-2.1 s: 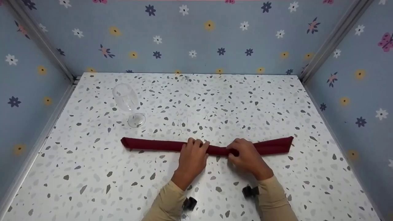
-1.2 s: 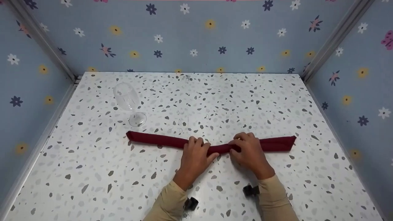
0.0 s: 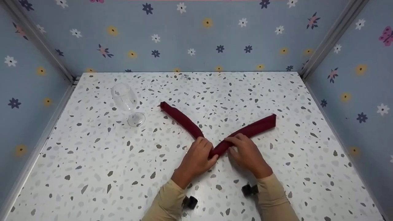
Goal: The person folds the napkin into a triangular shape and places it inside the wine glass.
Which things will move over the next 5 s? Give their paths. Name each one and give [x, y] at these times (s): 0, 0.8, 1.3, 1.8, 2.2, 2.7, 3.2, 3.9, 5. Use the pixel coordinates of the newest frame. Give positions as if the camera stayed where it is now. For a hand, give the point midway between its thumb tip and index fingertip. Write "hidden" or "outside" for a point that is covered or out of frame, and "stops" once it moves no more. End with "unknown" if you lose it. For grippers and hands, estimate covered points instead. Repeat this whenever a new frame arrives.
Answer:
dark red cloth napkin: [219, 148] [219, 144] [221, 139] [221, 134] [221, 128] [221, 127] [221, 126] [225, 126] [227, 127]
left hand: [209, 150] [207, 148] [204, 148] [202, 146] [202, 145] [202, 145] [200, 142] stops
right hand: [222, 140] [222, 135] [223, 132] [223, 131] [220, 131] [220, 131] [219, 131] [219, 131] [216, 137]

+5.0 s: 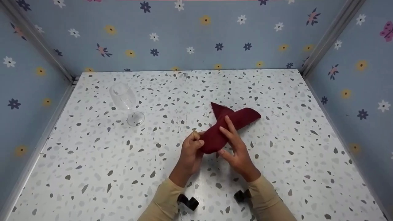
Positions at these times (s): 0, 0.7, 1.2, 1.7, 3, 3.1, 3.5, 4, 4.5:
dark red cloth napkin: [226, 126] [226, 128] [233, 129] [236, 129] [232, 127] [233, 127] [235, 128] [235, 128] [238, 128]
left hand: [197, 140] [203, 144] [207, 141] [215, 140] [201, 133] [202, 133] [206, 135] [204, 135] [202, 135]
right hand: [215, 136] [222, 130] [224, 128] [225, 128] [212, 138] [213, 137] [217, 133] [217, 133] [216, 136]

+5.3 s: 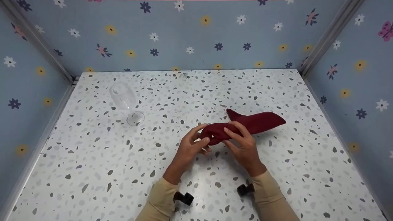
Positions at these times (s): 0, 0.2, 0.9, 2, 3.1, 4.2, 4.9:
left hand: [203, 128] [207, 132] [204, 131] [207, 134] [194, 127] [153, 117] [130, 111]

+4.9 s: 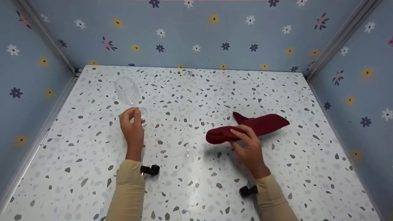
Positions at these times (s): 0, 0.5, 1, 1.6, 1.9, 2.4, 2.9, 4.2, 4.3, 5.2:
clear wine glass: [130, 97] [130, 97] [130, 97] [130, 97] [130, 97] [130, 98] [134, 100] [144, 102] [145, 103] [147, 104]
left hand: [134, 107] [123, 105] [123, 101] [125, 98] [124, 97] [122, 97] [127, 97] [136, 97] stops

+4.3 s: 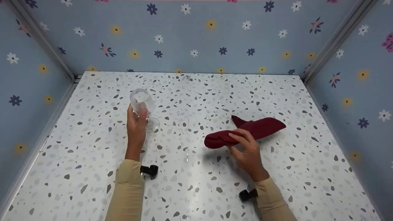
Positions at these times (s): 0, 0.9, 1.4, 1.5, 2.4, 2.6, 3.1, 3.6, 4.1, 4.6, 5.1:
clear wine glass: [144, 108] [145, 110] [147, 111] [147, 111] [148, 113] [149, 113] [153, 114] [155, 116] [158, 116] [160, 116] [161, 117]
left hand: [135, 102] [136, 103] [140, 103] [140, 103] [142, 103] [144, 103] [148, 104] [151, 106] [154, 106] stops

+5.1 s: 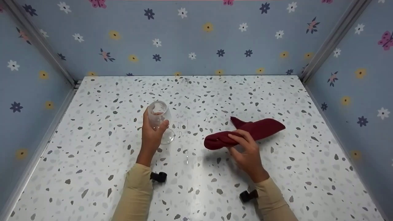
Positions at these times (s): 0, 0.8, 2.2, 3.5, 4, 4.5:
clear wine glass: [160, 120] [162, 120] [172, 125] [183, 128] [187, 128] [192, 128]
left hand: [156, 110] [158, 110] [169, 115] [179, 120] [184, 119] [189, 120]

